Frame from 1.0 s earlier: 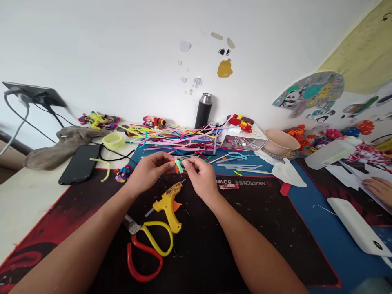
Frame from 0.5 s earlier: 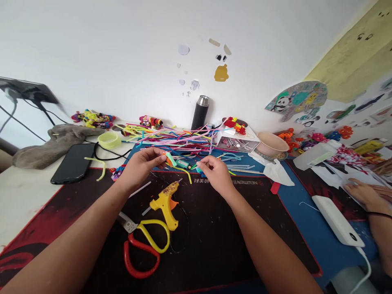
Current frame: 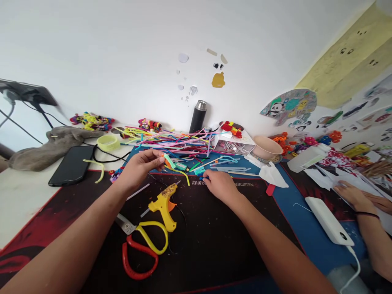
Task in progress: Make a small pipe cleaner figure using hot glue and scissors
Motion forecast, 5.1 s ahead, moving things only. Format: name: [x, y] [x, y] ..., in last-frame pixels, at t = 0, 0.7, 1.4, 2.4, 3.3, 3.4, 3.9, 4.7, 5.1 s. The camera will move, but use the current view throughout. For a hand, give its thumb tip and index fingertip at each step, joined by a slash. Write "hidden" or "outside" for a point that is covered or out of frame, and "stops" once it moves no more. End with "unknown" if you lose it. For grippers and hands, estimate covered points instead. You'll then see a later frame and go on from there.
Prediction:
green and orange pipe cleaner piece: [168, 162] [165, 158] [172, 167] [173, 164] [175, 165] [175, 166] [176, 166] stops
blue pipe cleaner piece: [202, 177] [182, 157] [173, 161] [173, 162] [176, 161] [175, 161] [176, 162] [177, 164] [178, 164]
left hand: [169, 158]/[164, 159] [164, 154]/[160, 154] [173, 162]/[170, 161] [176, 164]/[175, 158] [175, 160]/[168, 160] [175, 160]/[169, 160] [176, 160]/[170, 161] [179, 164]/[170, 164] [179, 163]/[170, 163]
right hand: [206, 179]/[204, 178] [185, 155]/[183, 157] [175, 161]/[174, 164] [178, 163]/[174, 163] [186, 158]/[182, 156] [181, 162]/[179, 159] [181, 163]/[178, 160] [181, 163]/[181, 168] [192, 153]/[188, 156]

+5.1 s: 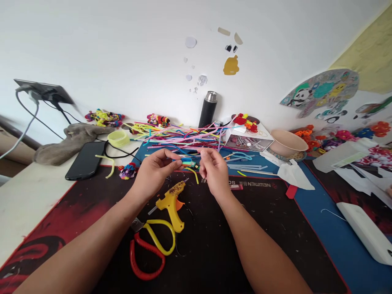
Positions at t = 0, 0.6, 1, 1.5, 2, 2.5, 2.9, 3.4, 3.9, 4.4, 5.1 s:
left hand: [186, 161]/[177, 160] [186, 162]/[181, 157] [185, 158]/[187, 157] [187, 159]/[186, 161] [184, 160]/[182, 164] [185, 164]/[183, 158] [184, 160]/[178, 165] [180, 156]/[174, 160] [183, 157]/[177, 162] [184, 158]/[179, 162] [188, 161]/[180, 165]
right hand: [200, 150]/[196, 153] [187, 157]/[188, 166] [188, 157]/[188, 166] [183, 160]/[185, 169] [184, 160]/[188, 169] [187, 157]/[193, 171] [186, 158]/[192, 173] [192, 152]/[189, 167] [180, 166]/[181, 158] [186, 159]/[184, 160] [189, 157]/[187, 164]

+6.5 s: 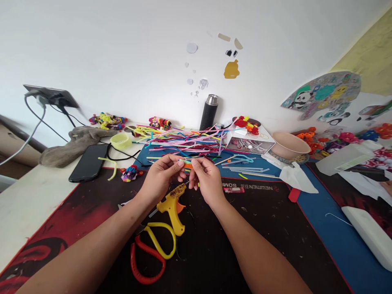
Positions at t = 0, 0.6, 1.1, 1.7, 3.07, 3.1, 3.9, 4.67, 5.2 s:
green and orange pipe cleaner piece: [188, 165] [190, 162] [189, 165] [187, 160] [183, 163] [183, 164] [180, 163] [183, 164] [184, 164]
blue pipe cleaner piece: [187, 161] [189, 158] [189, 162] [185, 155] [180, 168] [180, 168] [177, 167] [180, 166] [180, 165]
left hand: [187, 162]/[183, 163] [186, 161]/[184, 160] [187, 161]/[184, 161] [185, 162]/[186, 155] [175, 166]/[183, 156] [176, 167]/[183, 157] [178, 162]/[178, 159] [180, 161]/[179, 160] [182, 164]/[180, 161]
right hand: [192, 158]/[189, 165] [185, 163]/[185, 158] [186, 164]/[183, 162] [191, 158]/[185, 170] [186, 162]/[185, 176] [186, 162]/[185, 176] [179, 167]/[176, 171] [177, 172]/[177, 170] [178, 171]/[178, 172]

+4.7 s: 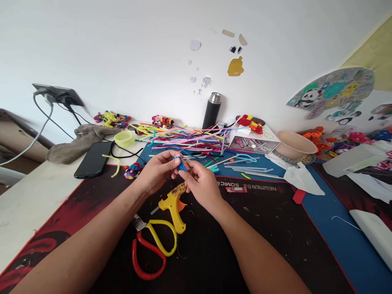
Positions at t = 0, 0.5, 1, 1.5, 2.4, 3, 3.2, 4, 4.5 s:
green and orange pipe cleaner piece: [184, 163] [186, 162] [184, 161] [184, 161] [185, 159] [183, 159] [184, 159] [177, 156] [175, 154]
blue pipe cleaner piece: [181, 164] [182, 164] [180, 162] [180, 162] [181, 161] [179, 161] [179, 161] [173, 157] [171, 154]
left hand: [182, 159]/[181, 158] [184, 162]/[182, 159] [182, 160]/[181, 157] [182, 162]/[182, 157] [178, 156]/[182, 156] [180, 159]/[181, 160] [179, 159]/[181, 158] [174, 155]/[175, 158] [170, 152]/[171, 154]
right hand: [178, 170]/[179, 169] [180, 170]/[180, 171] [180, 169]/[179, 168] [180, 170]/[179, 173] [181, 167]/[179, 172] [179, 170]/[178, 171] [180, 168]/[177, 171] [188, 170]/[187, 177] [218, 162]/[220, 169]

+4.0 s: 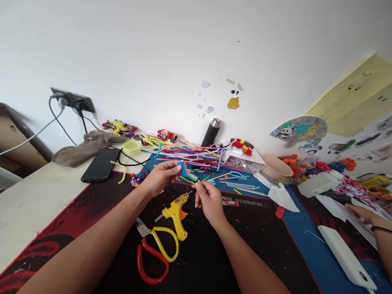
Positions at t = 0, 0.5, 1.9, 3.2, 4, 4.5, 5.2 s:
green and orange pipe cleaner piece: [186, 168] [184, 167] [182, 169] [194, 198] [193, 186] [195, 189] hidden
blue pipe cleaner piece: [182, 169] [180, 167] [179, 170] [189, 199] [189, 186] [191, 189] [185, 189]
yellow hot glue gun: [175, 212] [175, 212] [203, 192] [211, 184] [206, 180] [205, 180] [210, 173]
left hand: [185, 168]/[182, 170] [181, 164]/[179, 166] [182, 166]/[178, 171] [192, 196]/[195, 198] [191, 184]/[192, 184] [194, 188]/[194, 187] [191, 188]/[186, 188]
right hand: [195, 181]/[191, 188] [219, 176]/[219, 182] [204, 198]/[206, 193] [219, 190]/[214, 185] [208, 184]/[205, 183] [207, 179]/[203, 185] [207, 170]/[203, 174]

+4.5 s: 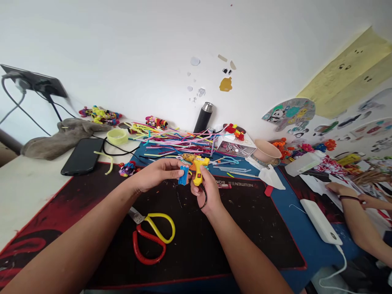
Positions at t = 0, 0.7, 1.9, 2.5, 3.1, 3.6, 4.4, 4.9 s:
green and orange pipe cleaner piece: [188, 175] hidden [180, 191] [173, 153] stops
blue pipe cleaner piece: [184, 175] [178, 176] [177, 190] [170, 152] stops
yellow hot glue gun: [198, 166] [203, 157] [206, 153] [201, 155] [198, 159] stops
left hand: [187, 173]/[187, 173] [184, 174]/[179, 175] [183, 189]/[180, 191] [171, 150]/[168, 153] stops
right hand: [200, 164]/[197, 171] [200, 155]/[196, 160] [202, 152]/[196, 156] [202, 151]/[190, 159] [193, 157]/[186, 176] stops

